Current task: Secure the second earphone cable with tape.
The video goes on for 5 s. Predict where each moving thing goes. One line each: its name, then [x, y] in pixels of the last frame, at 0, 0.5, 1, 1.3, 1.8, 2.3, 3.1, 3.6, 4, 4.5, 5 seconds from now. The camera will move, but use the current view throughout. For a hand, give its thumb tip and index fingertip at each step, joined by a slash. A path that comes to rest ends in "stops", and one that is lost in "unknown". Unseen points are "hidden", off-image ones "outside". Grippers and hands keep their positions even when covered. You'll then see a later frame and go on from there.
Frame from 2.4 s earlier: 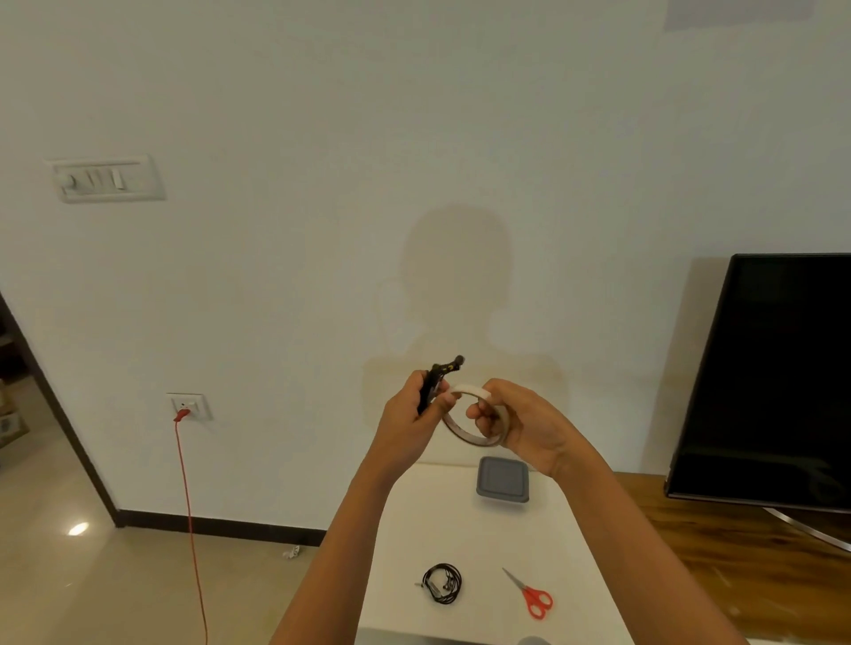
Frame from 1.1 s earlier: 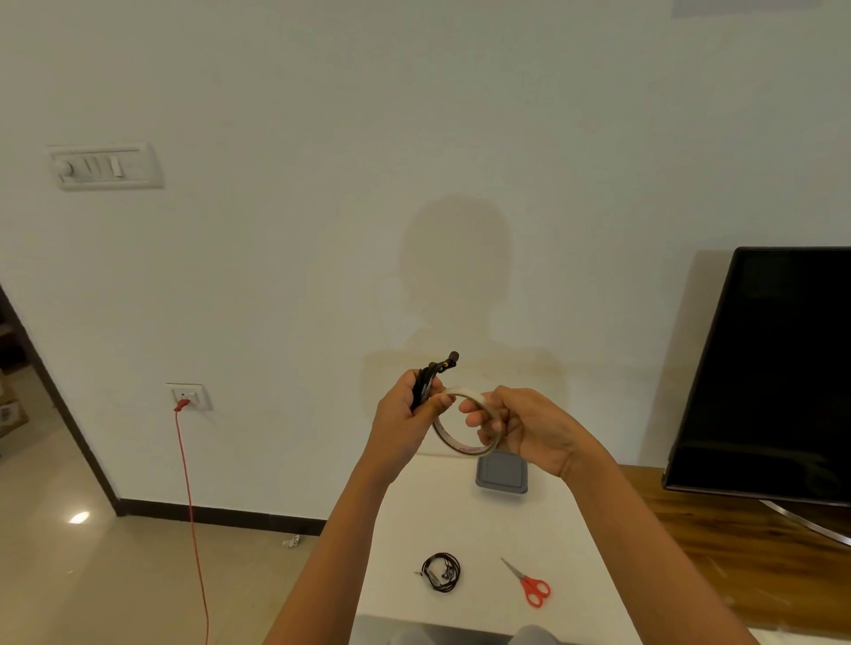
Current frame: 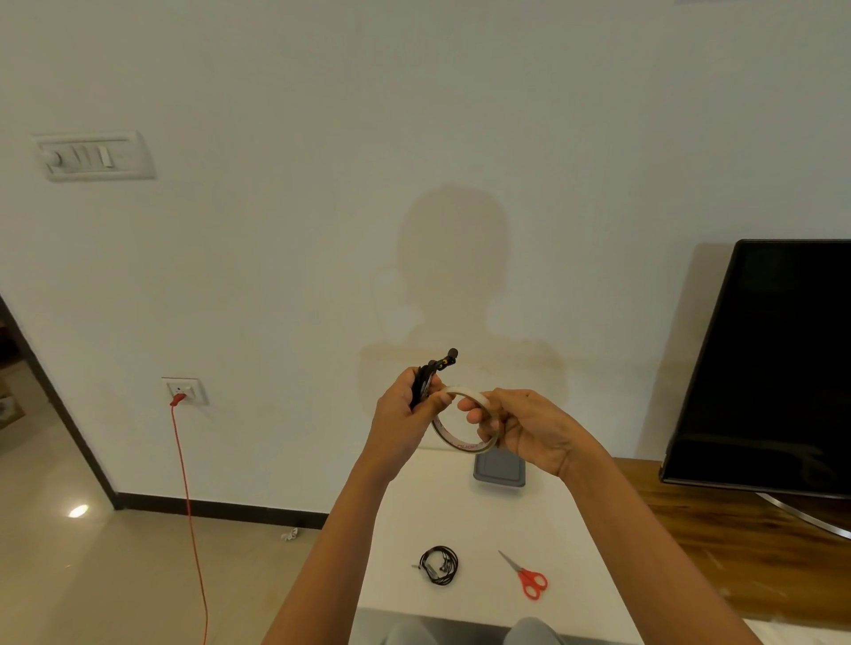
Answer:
black coiled earphones: [424, 380] [429, 384] [429, 386] [430, 390] [431, 391] [431, 390] [444, 397] [452, 402] [460, 411] [443, 446] [456, 432]
thin tape roll: [465, 419] [470, 423] [469, 424] [471, 426] [470, 427] [472, 427] [488, 427] [489, 437] [490, 450] [498, 481] [491, 470]
left hand: [448, 390]/[440, 386] [451, 397]/[446, 390] [452, 396]/[446, 391] [453, 397]/[447, 394] [453, 402]/[448, 394] [453, 398]/[448, 393] [475, 409]/[456, 406] [462, 412]/[460, 407] [467, 417]/[465, 415] [453, 425]/[459, 442] [445, 426]/[459, 449]
right hand: [481, 402]/[458, 409] [483, 409]/[465, 417] [483, 412]/[463, 419] [488, 411]/[465, 419] [488, 417]/[467, 424] [487, 413]/[465, 420] [466, 429]/[466, 415] [466, 438]/[469, 418] [477, 433]/[476, 423] [480, 455]/[478, 457] [466, 434]/[469, 434]

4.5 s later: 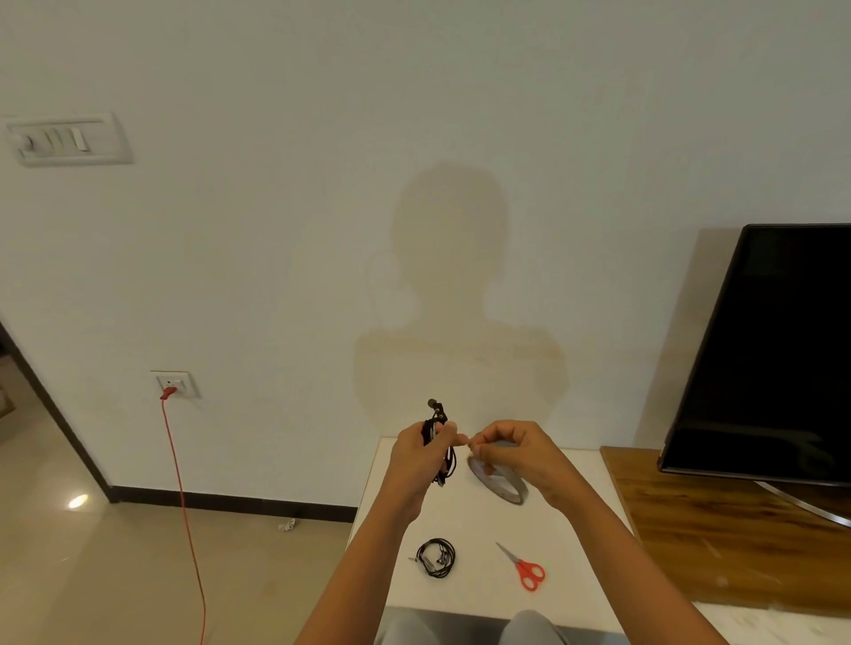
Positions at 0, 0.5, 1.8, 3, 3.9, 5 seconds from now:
black coiled earphones: [439, 443] [452, 429] [460, 429] [464, 451] [463, 474] [461, 480]
left hand: [449, 421]/[455, 439] [440, 423]/[456, 446] [457, 429]/[458, 444] [456, 428]/[465, 446] [460, 450]/[466, 462] [462, 469]/[466, 475]
right hand: [477, 452]/[475, 454] [462, 431]/[466, 431] [467, 445]/[473, 446] [468, 455]/[472, 453] [470, 460]/[474, 467] [472, 466]/[468, 461]

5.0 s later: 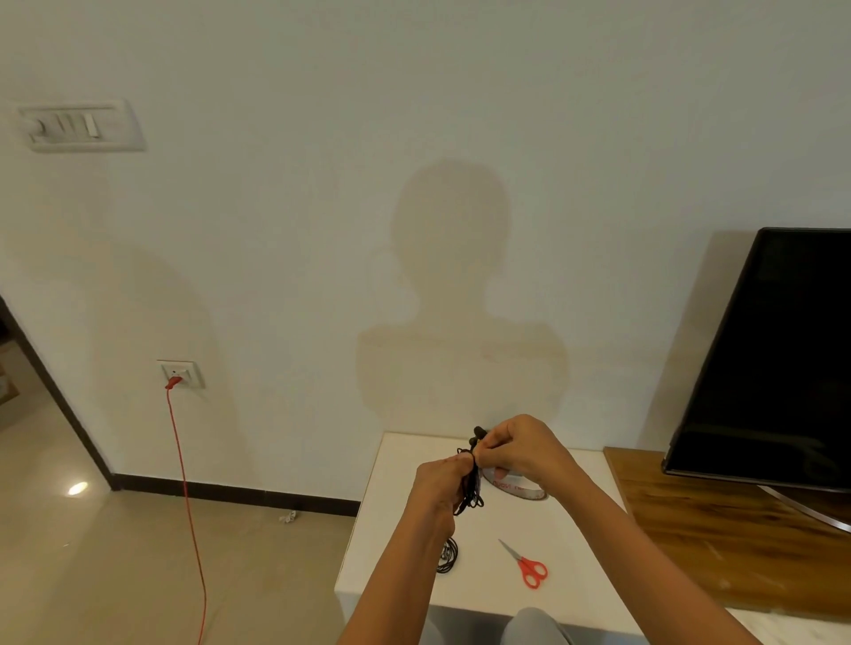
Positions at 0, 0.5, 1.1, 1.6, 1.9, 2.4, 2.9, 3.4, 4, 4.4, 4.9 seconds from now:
black coiled earphones: [471, 476] [473, 471] [474, 469] [471, 469] [470, 470] [470, 473] [459, 474] [456, 477] [453, 500] [451, 501] [462, 536]
thin tape roll: [513, 481] [512, 481] [507, 473] [503, 474] [504, 476] [501, 479] [489, 476] [475, 491] [478, 490] [482, 495] [494, 506]
left hand: [470, 465]/[475, 472] [468, 463]/[478, 452] [468, 462]/[476, 453] [464, 457]/[472, 449] [460, 459]/[473, 454] [469, 461]/[468, 454] [463, 465]/[464, 458] [450, 471]/[452, 469] [446, 488]/[447, 491] [450, 506]/[447, 506] [461, 534]/[463, 539]
right hand: [483, 462]/[478, 457] [480, 462]/[482, 464] [484, 465]/[483, 463] [477, 462]/[476, 460] [479, 466]/[477, 463] [474, 467]/[478, 462] [462, 461]/[472, 467] [460, 495]/[461, 490] [476, 498]/[473, 502] [483, 510]/[489, 517] [483, 547]/[491, 545]

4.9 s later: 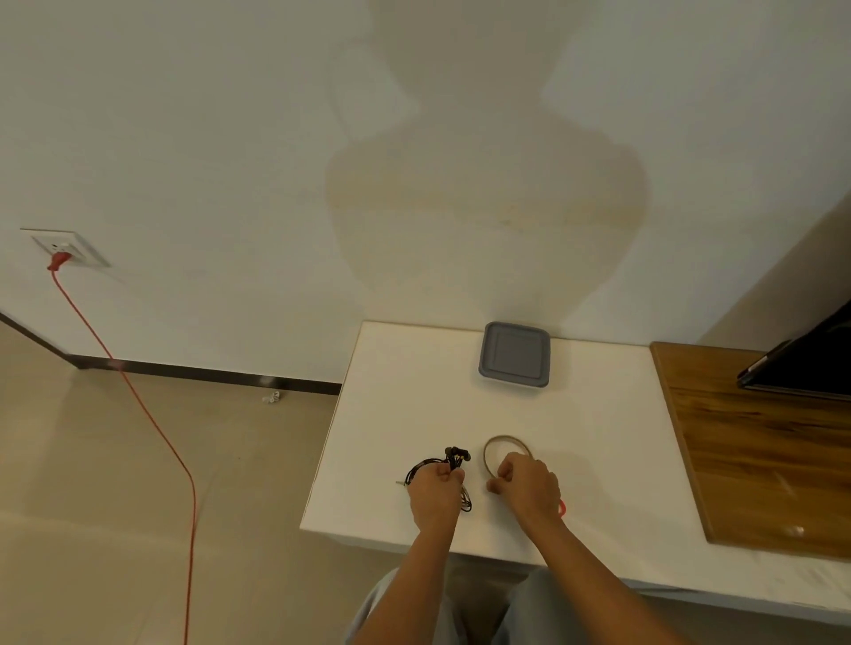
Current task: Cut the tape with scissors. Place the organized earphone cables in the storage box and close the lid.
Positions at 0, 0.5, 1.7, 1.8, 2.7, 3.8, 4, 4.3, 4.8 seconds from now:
black coiled earphones: [459, 475] [460, 477] [460, 479] [458, 478] [453, 476] [454, 407] [454, 405] [465, 416] [472, 417]
thin tape roll: [507, 457] [515, 474] stops
red-handled scissors: [560, 508] [546, 510] [533, 515] [514, 515] [484, 500] [508, 513] stops
left hand: [458, 471]/[460, 478] [459, 470]/[460, 484] [460, 471]/[460, 486] [459, 471]/[459, 484] [452, 473]/[449, 488] [448, 400]/[456, 396] [452, 398]/[458, 392] [462, 407]/[464, 394] [456, 397]/[467, 392]
right hand: [485, 481]/[497, 478] [544, 516]/[551, 510] [527, 525]/[529, 525] [510, 519]/[507, 528] [477, 490]/[476, 504] [460, 403]/[452, 404] [456, 402]/[448, 405] [460, 412]/[449, 413] [463, 408]/[460, 417]

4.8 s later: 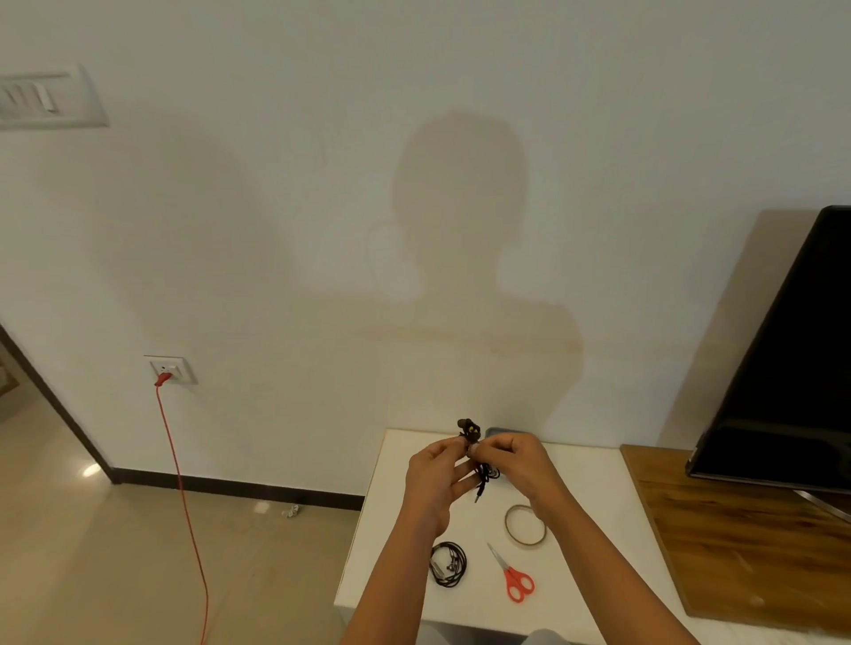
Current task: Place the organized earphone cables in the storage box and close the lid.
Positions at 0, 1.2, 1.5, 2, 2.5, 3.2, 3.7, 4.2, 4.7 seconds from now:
black coiled earphones: [476, 455] [481, 460] [478, 466] [476, 472] [468, 469] [455, 464] [449, 456] [462, 470] [473, 478]
left hand: [466, 442]/[472, 443] [456, 461]/[465, 450] [446, 466]/[456, 453] [456, 467]/[450, 466] [470, 459]/[465, 464] [457, 454]/[440, 460] [457, 457]/[445, 450] [457, 477]/[456, 464] [461, 495]/[462, 478]
right hand: [471, 448]/[469, 455] [471, 471]/[466, 464] [474, 467]/[467, 467] [477, 462]/[472, 469] [480, 458]/[474, 466] [466, 470]/[464, 460] [463, 465]/[458, 464] [457, 487]/[456, 492] [477, 501]/[475, 495]

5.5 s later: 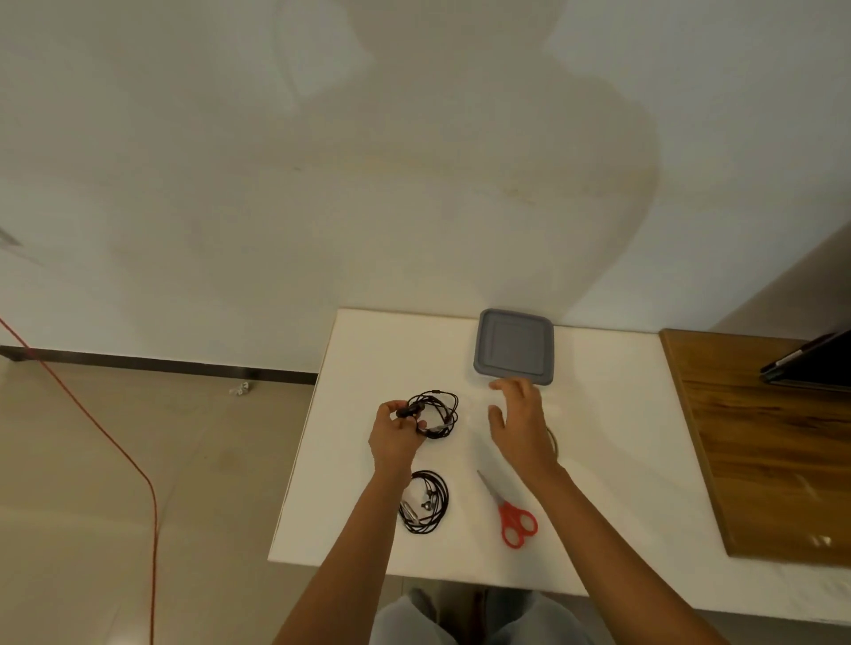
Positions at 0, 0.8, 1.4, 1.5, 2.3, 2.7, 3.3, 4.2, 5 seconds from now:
black coiled earphones: [431, 414] [419, 404] [419, 404] [419, 404] [426, 408] [502, 365] [506, 373] stops
black coiled earphones: [424, 501] [424, 501] [424, 501] [424, 501] [424, 501] [424, 501] [424, 501] [507, 356] [498, 364]
grey square lid: [515, 346] [505, 370] [601, 361] [616, 391] [613, 393] [613, 393] [613, 393] [613, 393] [544, 357]
clear plastic storage box: [513, 380] [503, 385] [502, 373] [506, 363] stops
left hand: [409, 427]/[410, 411] [461, 389]/[478, 399] [458, 391]/[464, 393] [453, 391]/[452, 381] [408, 418]/[391, 409] [482, 367]/[471, 355] [401, 469]/[387, 477] [498, 352]/[490, 346] [471, 364]/[472, 369]
right hand: [496, 410]/[493, 384] [499, 438]/[500, 412] [643, 393]/[626, 391] [654, 419]/[639, 416] [437, 411]/[437, 421] [509, 373]/[511, 386] [454, 458]/[465, 463] [533, 360]/[532, 355] [507, 369]/[519, 337]

